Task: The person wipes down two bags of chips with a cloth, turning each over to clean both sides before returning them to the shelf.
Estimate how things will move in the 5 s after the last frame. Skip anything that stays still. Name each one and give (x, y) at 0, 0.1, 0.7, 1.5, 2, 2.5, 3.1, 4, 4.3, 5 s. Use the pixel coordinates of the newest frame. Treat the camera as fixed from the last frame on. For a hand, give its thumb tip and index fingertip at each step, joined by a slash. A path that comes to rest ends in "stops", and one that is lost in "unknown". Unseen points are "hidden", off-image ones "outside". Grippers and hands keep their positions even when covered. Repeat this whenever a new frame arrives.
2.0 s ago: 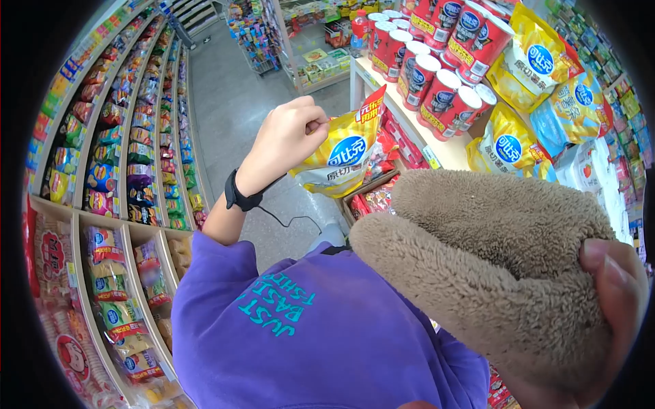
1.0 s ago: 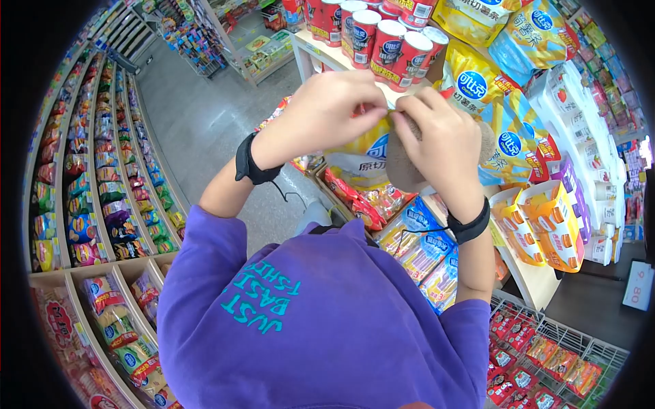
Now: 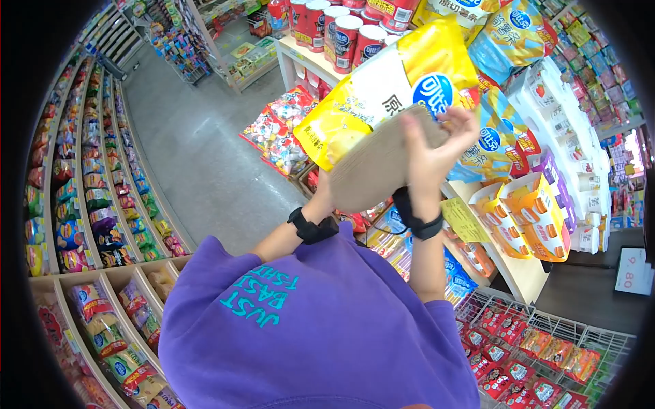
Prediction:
brown cleaning cloth: (381, 162) (367, 172) (373, 181) (399, 211) (359, 272) (312, 329) (483, 335) (503, 344) (521, 330) (494, 340)
yellow chip bag: (384, 94) (381, 95) (409, 133) (391, 168) (386, 198) (343, 252) (471, 290) (511, 285) (502, 284) (494, 289)
left hand: (345, 161)/(351, 148) (350, 170)/(360, 156) (377, 183)/(353, 150) (361, 225)/(334, 187) (340, 250)/(317, 208) (304, 299)/(279, 258) (429, 329)/(425, 297) (470, 326)/(470, 304) (461, 328)/(462, 306) (459, 322)/(461, 299)
right hand: (403, 115)/(460, 108) (373, 141)/(439, 128) (395, 187)/(399, 152) (408, 225)/(415, 193) (371, 279)/(378, 256) (326, 332)/(329, 316) (475, 339)/(496, 330) (501, 344)/(520, 336) (517, 332)/(536, 325) (494, 340)/(514, 330)

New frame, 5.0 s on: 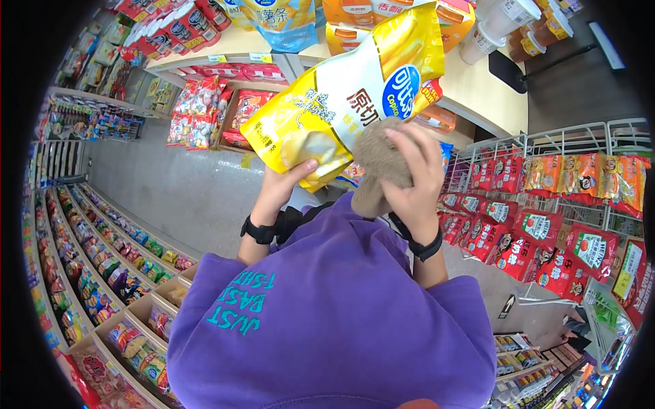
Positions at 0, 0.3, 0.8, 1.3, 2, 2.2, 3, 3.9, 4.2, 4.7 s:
brown cleaning cloth: (380, 164) (439, 129) (405, 119) (276, 139) (405, 193) (410, 200) (329, 181) (221, 100) (248, 141) (311, 131)
yellow chip bag: (348, 100) (347, 114) (325, 149) (316, 95) (373, 100) (387, 99) (261, 110) (172, 136) (213, 102) (306, 90)
left hand: (314, 166)/(305, 138) (296, 165)/(291, 133) (272, 187)/(271, 162) (272, 137)/(272, 118) (320, 157)/(329, 155) (332, 158)/(349, 166) (237, 180)/(228, 152) (203, 182)/(192, 180) (232, 161)/(214, 156) (303, 161)/(280, 140)
right hand: (396, 168)/(400, 129) (442, 129)/(462, 102) (404, 120)/(416, 91) (295, 152)/(272, 128) (436, 134)/(409, 114) (421, 140)/(422, 119) (303, 136)/(315, 110) (226, 100)/(205, 76) (263, 134)/(232, 105) (329, 131)/(303, 93)

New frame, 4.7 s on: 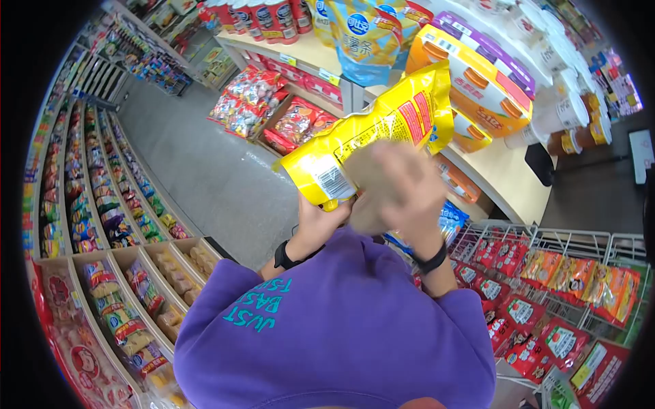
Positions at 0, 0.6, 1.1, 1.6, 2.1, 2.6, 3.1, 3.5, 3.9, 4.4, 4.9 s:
brown cleaning cloth: (374, 184) (410, 174) (489, 150) (509, 173) (455, 166) (488, 161) (416, 177) (420, 182) (425, 216) (319, 186) (255, 133)
yellow chip bag: (374, 138) (378, 167) (391, 172) (396, 148) (391, 112) (345, 113) (287, 158) (280, 168) (281, 180) (334, 132) (246, 98)
left hand: (349, 199)/(335, 173) (364, 214)/(336, 177) (352, 220)/(328, 184) (339, 210)/(327, 179) (333, 177)/(322, 151) (300, 169)/(290, 144) (265, 188)/(261, 160) (223, 187)/(239, 170) (257, 192)/(260, 173) (298, 203)/(295, 176) (236, 96)/(242, 94)
right hand: (386, 187)/(383, 152) (416, 176)/(416, 149) (501, 147)/(512, 117) (513, 176)/(530, 150) (452, 180)/(473, 151) (495, 157)/(511, 128) (419, 177)/(404, 144) (398, 170)/(400, 152) (337, 169)/(341, 146) (318, 178)/(315, 140) (260, 130)/(258, 102)

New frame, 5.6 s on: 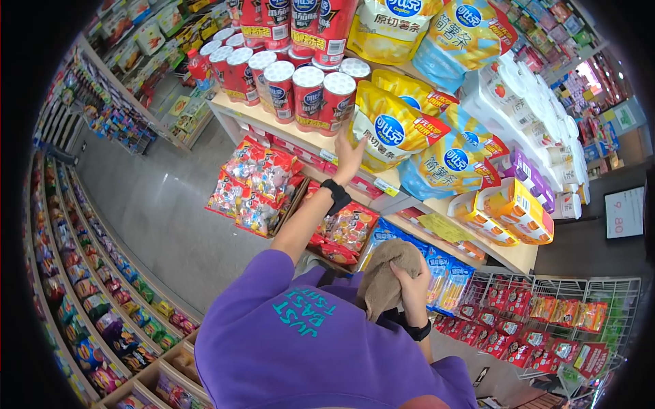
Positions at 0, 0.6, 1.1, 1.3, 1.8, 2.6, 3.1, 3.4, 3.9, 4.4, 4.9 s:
brown cleaning cloth: (387, 274) (385, 265) (402, 317) (400, 322) (409, 312) (405, 295) (398, 296) hidden hidden hidden (434, 262)
yellow chip bag: (391, 25) (391, 25) (391, 25) (391, 25) (391, 25) (391, 25) (391, 25) (391, 25) (391, 9) outside (424, 25)
left hand: (366, 141)/(348, 128) (349, 222)/(343, 215) (304, 267)/(296, 268) (316, 273)/(309, 274) (348, 269)/(342, 267) (304, 274)/(298, 270) (268, 248)/(260, 243) (293, 129)/(282, 108) outside outside outside
right hand: (391, 266)/(401, 245) (390, 257)/(394, 243) (401, 318)/(405, 316) (400, 324)/(402, 322) (409, 316)/(412, 312) (403, 300)/(406, 294) (396, 296)/(400, 295) (400, 287)/(403, 286) (412, 278)/(415, 274) (417, 290)/(423, 284) (439, 264)/(440, 241)

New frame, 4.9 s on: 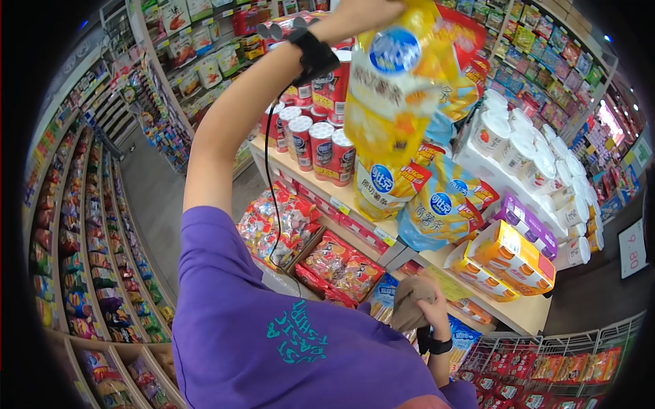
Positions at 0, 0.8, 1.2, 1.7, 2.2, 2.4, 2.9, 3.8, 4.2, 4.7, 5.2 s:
brown cleaning cloth: (411, 300) (388, 264) (436, 260) (394, 243) (354, 239) (326, 316) (324, 309) (341, 269) (379, 241) (367, 251) (353, 274)
yellow chip bag: (397, 82) (357, 220) (377, 203) (350, 199) (336, 213) (328, 210) (332, 221) (340, 223) (363, 233) (359, 225) (353, 213)
left hand: (401, 9)/(402, 6) (318, 202)/(300, 162) (315, 268)/(331, 249) (306, 260)/(291, 236) (321, 294)/(267, 278) (320, 294)/(262, 282) (320, 295)/(270, 279) (326, 287)/(281, 261) (327, 293)/(282, 256) (325, 290)/(279, 253) (314, 272)/(308, 252)
right hand: (416, 302)/(419, 281) (394, 247)/(401, 228) (474, 183)/(467, 174) (417, 220)/(432, 203) (355, 228)/(347, 201) (335, 294)/(315, 277) (330, 297)/(311, 289) (348, 264)/(348, 241) (385, 232)/(392, 203) (372, 248)/(375, 218) (362, 285)/(351, 269)

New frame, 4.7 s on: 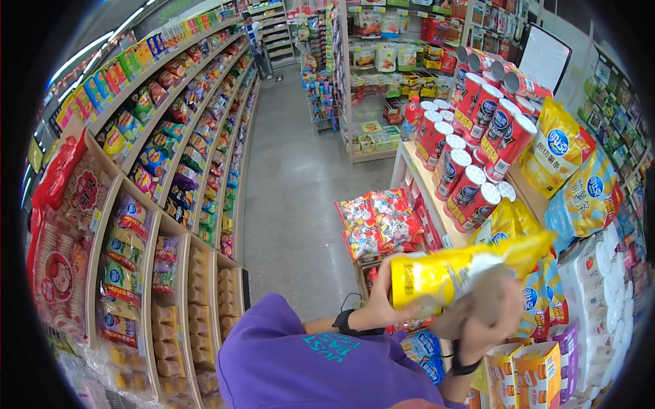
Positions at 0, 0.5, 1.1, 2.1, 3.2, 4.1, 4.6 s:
brown cleaning cloth: (477, 300) (450, 310) (535, 332) (412, 366) outside hidden outside
yellow chip bag: (466, 274) (475, 264) (472, 272) (482, 309) outside outside outside
left hand: (418, 308)/(407, 256) (418, 289)/(421, 269) (419, 279)/(428, 268) (435, 301)/(453, 318) outside outside outside
right hand: (480, 300)/(502, 279) (448, 324)/(455, 306) (534, 334)/(558, 328) (411, 374)/(428, 356) outside unknown

